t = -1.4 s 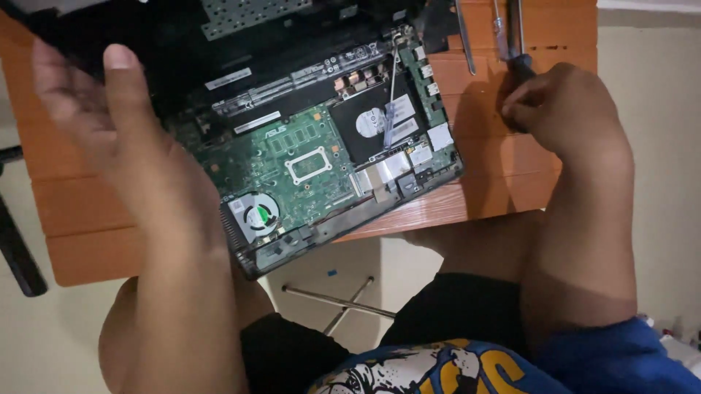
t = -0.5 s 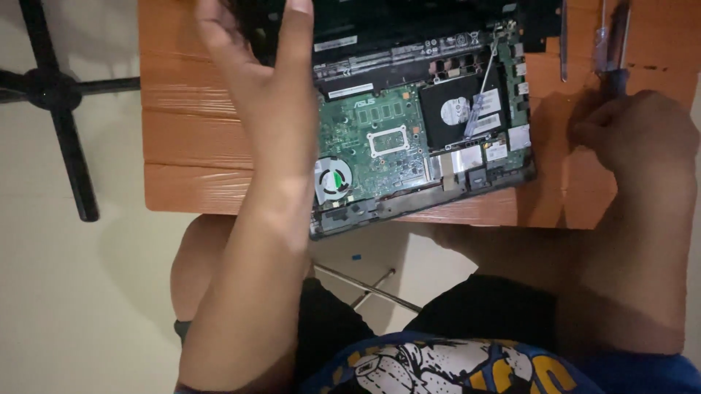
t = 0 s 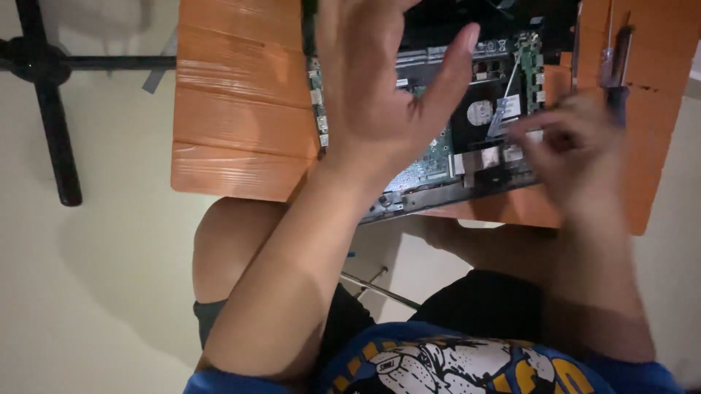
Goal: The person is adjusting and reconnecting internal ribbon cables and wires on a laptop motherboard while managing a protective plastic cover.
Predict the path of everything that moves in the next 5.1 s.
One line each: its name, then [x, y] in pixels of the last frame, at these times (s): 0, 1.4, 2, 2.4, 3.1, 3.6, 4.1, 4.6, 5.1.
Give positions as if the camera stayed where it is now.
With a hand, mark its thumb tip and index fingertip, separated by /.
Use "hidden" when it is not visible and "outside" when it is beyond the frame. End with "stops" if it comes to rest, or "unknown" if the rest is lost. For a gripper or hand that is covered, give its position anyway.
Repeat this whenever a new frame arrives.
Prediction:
small black screwdriver with yellow cap: hidden [451, 138] [525, 126] [505, 110] [479, 114] [473, 122] [474, 138] [474, 142] [478, 145]
left hand: [470, 31]/outside [478, 68]/[457, 63] [480, 124]/[482, 115] [488, 125]/[488, 99] [482, 124]/[499, 83] [483, 130]/[483, 112] [479, 147]/[480, 136] [478, 152]/[482, 141] [476, 156]/[485, 144]
right hand: [513, 135]/[521, 130] [433, 196]/[425, 153] [524, 147]/[522, 122] [470, 130]/[466, 127] [436, 144]/[435, 148] [436, 152]/[439, 151] [436, 154]/[436, 142] [439, 152]/[436, 135] [437, 158]/[434, 131]

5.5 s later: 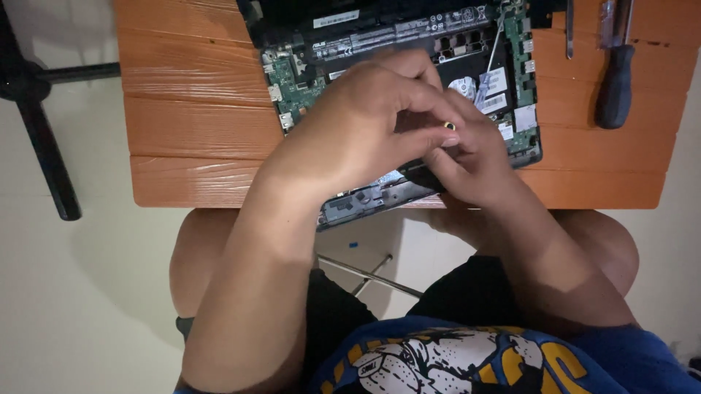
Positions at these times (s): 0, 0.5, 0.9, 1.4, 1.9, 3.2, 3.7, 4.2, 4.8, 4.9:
small black screwdriver with yellow cap: [449, 128] [452, 138] [450, 128] [450, 133] [451, 130] [593, 56] hidden hidden hidden hidden
black plastic protective sheet with cutouts: [548, 11] [548, 11] [548, 11] [548, 11] [548, 11] [548, 11] [548, 11] outside [529, 1] [528, 2]
left hand: [448, 144]/[455, 130] [444, 149]/[457, 138] [444, 144]/[456, 132] [445, 145]/[455, 134] [445, 142]/[455, 132] [412, 48]/outside [407, 117]/[388, 110] [406, 131]/[386, 123] [402, 137]/[386, 128] [401, 138]/[386, 129]
right hand: [419, 145]/[414, 129] [410, 147]/[410, 119] [421, 145]/[410, 115] [421, 143]/[413, 125] [417, 141]/[412, 121] [563, 91]/[562, 85] [530, 21]/[546, 13] outside outside outside

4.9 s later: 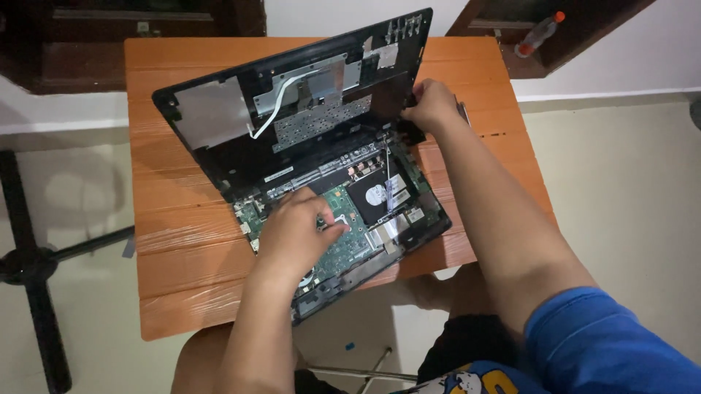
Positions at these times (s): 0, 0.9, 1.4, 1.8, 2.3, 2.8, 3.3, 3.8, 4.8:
black plastic protective sheet with cutouts: [410, 124] [421, 100] [414, 166] [378, 184] [369, 173] [414, 186] [409, 196] [392, 201] [320, 208]
left hand: [339, 233]/[326, 230] [340, 235]/[325, 233] [363, 215]/[349, 191] [335, 199]/[333, 193] [324, 187]/[320, 188] [399, 228]/[398, 193] [369, 221]/[374, 214] [355, 206]/[356, 198] [287, 193]/[289, 187]
right hand: [408, 116]/[415, 97] [442, 87]/[463, 61] [446, 168]/[449, 157] [403, 197]/[410, 193] [393, 199]/[396, 198] [415, 210]/[410, 210] [439, 178]/[442, 152] [424, 193]/[425, 182] [405, 181]/[393, 179]

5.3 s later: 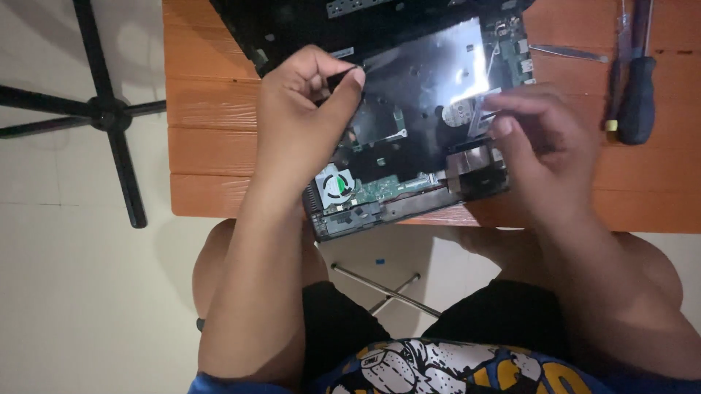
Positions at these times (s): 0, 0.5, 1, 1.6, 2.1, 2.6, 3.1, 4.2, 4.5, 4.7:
black plastic protective sheet with cutouts: [403, 104] [451, 112] [485, 146] [472, 131] [461, 112] [461, 167] [467, 152] [453, 115] [472, 131] [471, 153]
left hand: [359, 81]/[354, 85] [398, 95]/[386, 100] [422, 114]/[426, 110] [412, 106]/[413, 101] [402, 91]/[399, 84] [443, 133]/[429, 134] [448, 135]/[435, 132] [412, 104]/[426, 81] [475, 215]/[493, 145] [467, 168]/[461, 85]
right hand: [497, 124]/[492, 106] [427, 188]/[478, 138] [559, 148]/[549, 131] [484, 177]/[491, 187] [494, 166]/[496, 177] [526, 129]/[525, 120] [507, 129]/[508, 126] [539, 121]/[566, 80] [472, 164]/[488, 116] [508, 142]/[499, 139]

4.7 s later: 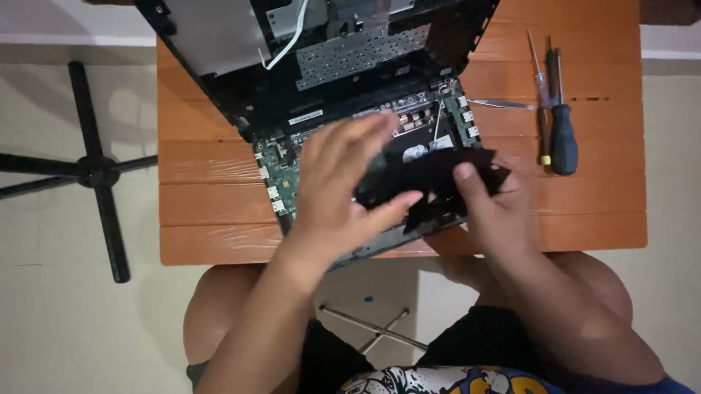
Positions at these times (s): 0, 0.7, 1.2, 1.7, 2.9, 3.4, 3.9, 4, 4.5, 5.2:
black plastic protective sheet with cutouts: [429, 184] [117, 134] [340, 169] [346, 190] [324, 193] [320, 191] [322, 194] [334, 196] [336, 210] [327, 191]
left hand: [420, 200]/[405, 132] [167, 166]/[175, 139] [311, 174]/[310, 181] [310, 179]/[308, 200] [276, 168]/[283, 154] [275, 166]/[284, 154] [280, 180]/[288, 165] [286, 193]/[294, 171] [290, 200]/[296, 200] [288, 172]/[292, 156]
right hand: [459, 173]/[452, 170] [559, 122]/[526, 158] [438, 163]/[437, 139] [369, 179]/[368, 133] [355, 172]/[335, 156] [358, 171]/[332, 156] [359, 181]/[335, 168] [378, 202]/[355, 175] [377, 210]/[359, 190] [365, 189]/[340, 171]

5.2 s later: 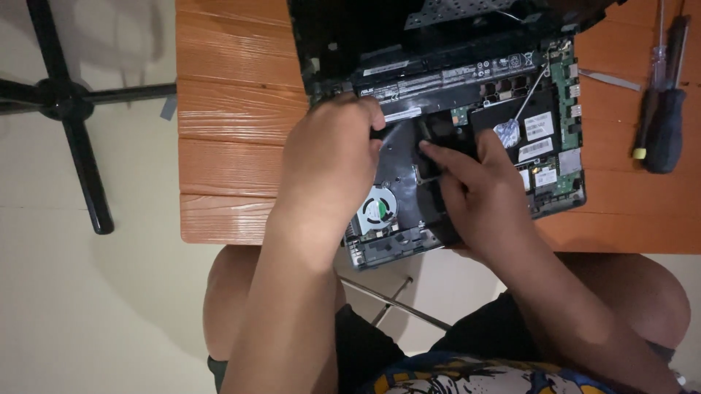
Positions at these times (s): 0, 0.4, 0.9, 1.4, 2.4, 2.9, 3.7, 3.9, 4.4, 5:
black plastic protective sheet with cutouts: [411, 175] [418, 175] [420, 173] [419, 174] [423, 175] [422, 179] [427, 181] [428, 181] [429, 174] [438, 167]
thin screwdriver with clear bluish handle: [516, 116] [516, 116] [516, 116] [516, 116] [516, 116] [516, 116] [516, 116] [516, 116] [516, 116] [552, 162]
left hand: [368, 146]/[377, 126] [372, 149]/[393, 130] [384, 148]/[403, 134] [381, 149]/[403, 132] [381, 148]/[404, 127] [385, 150]/[402, 137] [385, 150]/[406, 129] [382, 151]/[406, 129] [399, 168]/[406, 125] [427, 157]/[411, 126]
right hand: [452, 176]/[426, 151] [453, 177]/[434, 147] [447, 156]/[443, 121] [451, 145]/[442, 121] [438, 129]/[438, 118] [434, 123]/[436, 111] [436, 129]/[438, 120] [439, 136]/[446, 118] [524, 155]/[499, 129] [543, 160]/[563, 144]

